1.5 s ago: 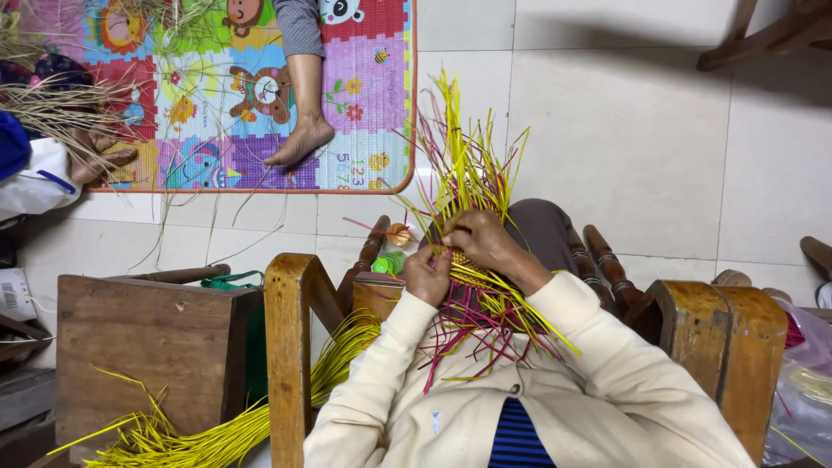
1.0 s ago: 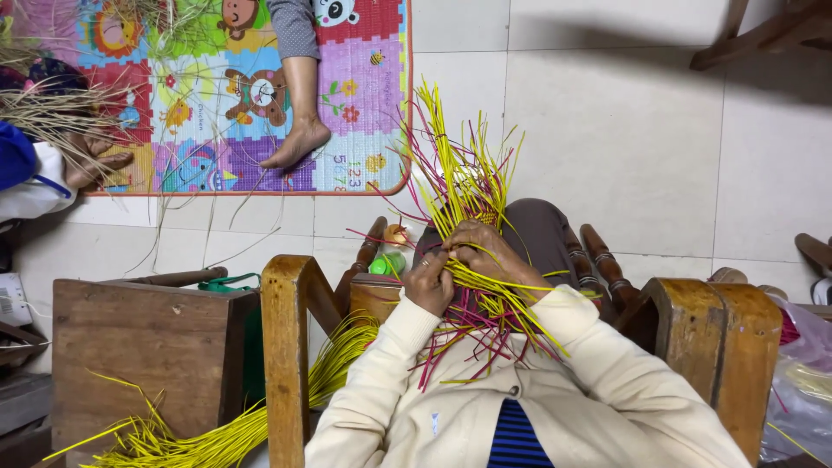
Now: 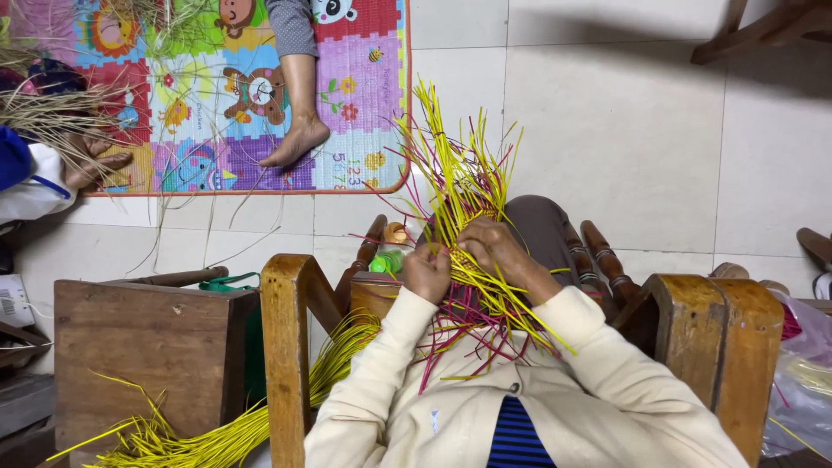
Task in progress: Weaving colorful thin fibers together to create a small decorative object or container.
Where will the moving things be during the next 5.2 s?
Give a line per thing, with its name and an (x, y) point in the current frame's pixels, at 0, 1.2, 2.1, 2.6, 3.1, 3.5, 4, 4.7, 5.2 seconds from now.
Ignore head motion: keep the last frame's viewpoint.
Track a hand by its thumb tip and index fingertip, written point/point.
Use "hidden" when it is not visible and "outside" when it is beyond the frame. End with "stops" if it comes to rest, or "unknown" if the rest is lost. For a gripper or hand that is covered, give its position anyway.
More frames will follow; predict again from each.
right hand: (460, 242)/(456, 245) (456, 232)/(452, 232) (445, 259)/(436, 247) (439, 242)/(441, 249) (445, 247)/(457, 255) (449, 250)/(447, 252) (444, 250)/(445, 251) (450, 264)/(450, 267) (455, 245)/(452, 246)

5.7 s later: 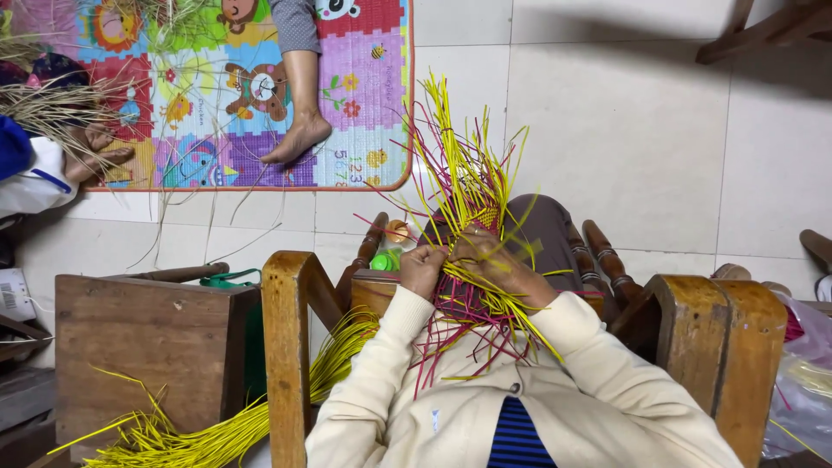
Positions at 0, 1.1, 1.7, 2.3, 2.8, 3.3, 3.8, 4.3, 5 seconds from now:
left hand: (441, 254)/(445, 255) (428, 263)/(434, 258) (444, 260)/(444, 258) (439, 261)/(444, 257) (438, 258)/(446, 259) (450, 248)/(450, 244) (465, 230)/(458, 234) (451, 232)/(444, 236) (455, 221)/(454, 224)
right hand: (454, 261)/(453, 262) (457, 270)/(455, 259) (459, 271)/(453, 262) (435, 254)/(436, 253) (456, 273)/(462, 274) (471, 299)/(476, 302) (472, 253)/(471, 250) (450, 273)/(472, 274) (456, 283)/(469, 276)

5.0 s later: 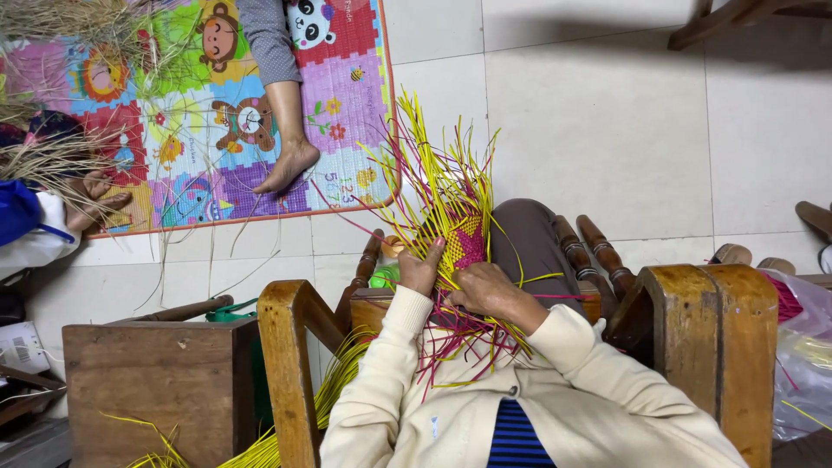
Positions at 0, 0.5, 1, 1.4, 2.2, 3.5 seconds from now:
left hand: (442, 236)/(441, 238) (416, 240)/(425, 252) (437, 259)/(426, 254) (447, 269)/(430, 257) (406, 251)/(421, 268) (404, 256)/(418, 267)
right hand: (448, 297)/(461, 289) (445, 293)/(460, 288) (445, 312)/(451, 306) stops

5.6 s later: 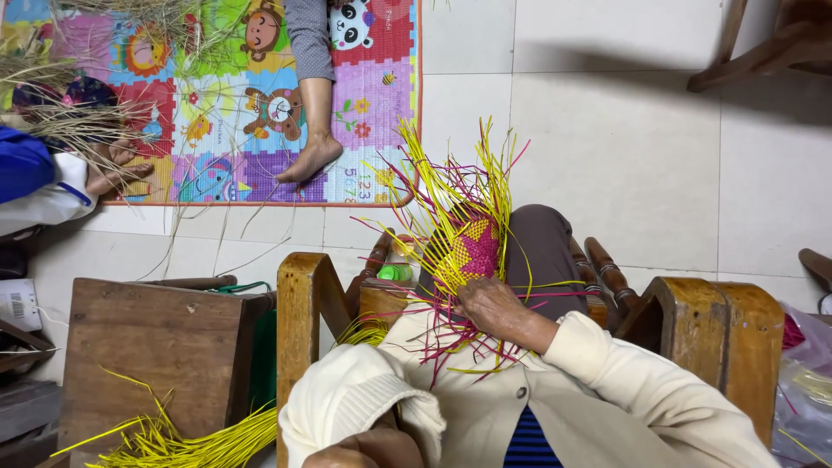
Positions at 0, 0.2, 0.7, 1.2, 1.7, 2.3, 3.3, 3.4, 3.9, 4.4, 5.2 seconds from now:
yellow and pink woven basket: (468, 250) (468, 249) (471, 247) (466, 241) (465, 240) (469, 239) (462, 255) (461, 255) (462, 252) (473, 261) (435, 240)
left hand: (361, 463)/outside (365, 447)/(360, 455) (402, 338)/(388, 349) (508, 285)/(503, 267) (500, 280)/(502, 271) (498, 281)/(505, 271) (344, 291)/(326, 270) (325, 299)/(308, 281) (394, 350)/(389, 347) (389, 395)/(390, 394) (381, 304)/(387, 307)
right hand: (458, 310)/(465, 300) (458, 309)/(466, 299) (456, 309)/(466, 298) (445, 299)/(458, 293) (446, 291)/(458, 288) (451, 286)/(461, 285) (460, 309)/(472, 297) (461, 308)/(474, 296) (465, 303)/(476, 293) (491, 309)/(497, 297) (470, 298)/(484, 284)

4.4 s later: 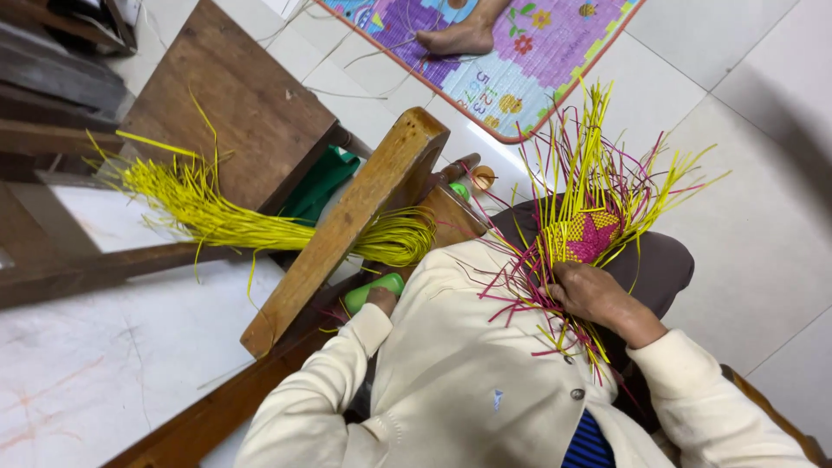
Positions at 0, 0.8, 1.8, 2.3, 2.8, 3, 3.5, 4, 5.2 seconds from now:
yellow and pink woven basket: (577, 238) (552, 204) (524, 181) (527, 187) (522, 192) (520, 190) (532, 203) stops
single pink fiber strand: hidden hidden hidden hidden hidden hidden (431, 340) (449, 324) (609, 142)
left hand: (391, 291)/(390, 290) (440, 216)/(440, 222) (437, 325)/(440, 321) (383, 321)/(377, 318) (389, 309)/(389, 309) (405, 328)/(407, 323) (429, 337)/(436, 341) (447, 330)/(457, 314) (478, 212)/(485, 217)
right hand: (549, 288)/(558, 283) (540, 266)/(559, 264) (543, 238)/(539, 223) (546, 244)/(542, 229) (545, 246)/(536, 234) (537, 242)/(526, 234) (507, 239)/(495, 225) (448, 331)/(457, 319) (735, 91)/(723, 93)

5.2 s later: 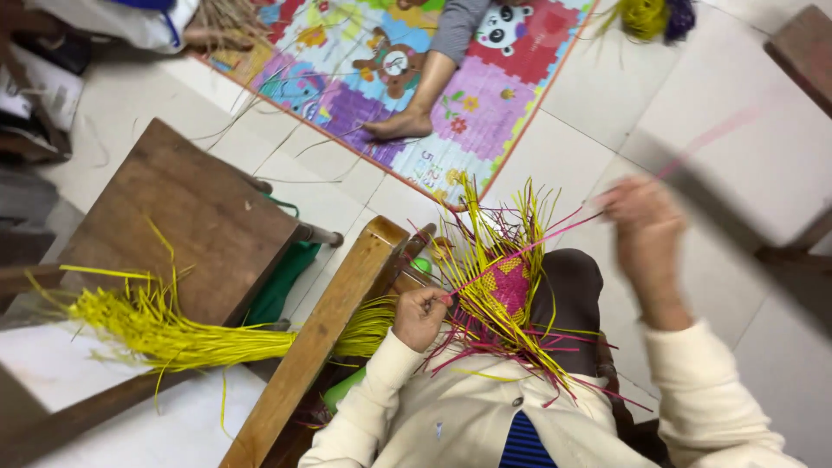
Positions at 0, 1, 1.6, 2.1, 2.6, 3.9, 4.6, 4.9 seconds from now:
single pink fiber strand: (546, 237) (621, 289) (500, 325) (535, 293) (667, 181) (641, 283) (545, 295) (537, 303)
left hand: (444, 301)/(451, 305) (438, 362)/(447, 365) (478, 324)/(489, 325) (475, 321)/(486, 316) (547, 266)/(552, 267) (552, 321)/(556, 327) (541, 293)/(540, 284) (537, 308)/(533, 296)
right hand: (631, 198)/(624, 199) (621, 281)/(618, 287) (527, 322)/(524, 312) (574, 285)/(566, 286) (653, 231)/(647, 229) (736, 234)/(733, 232) (550, 307)/(548, 305) (545, 306)/(547, 303)

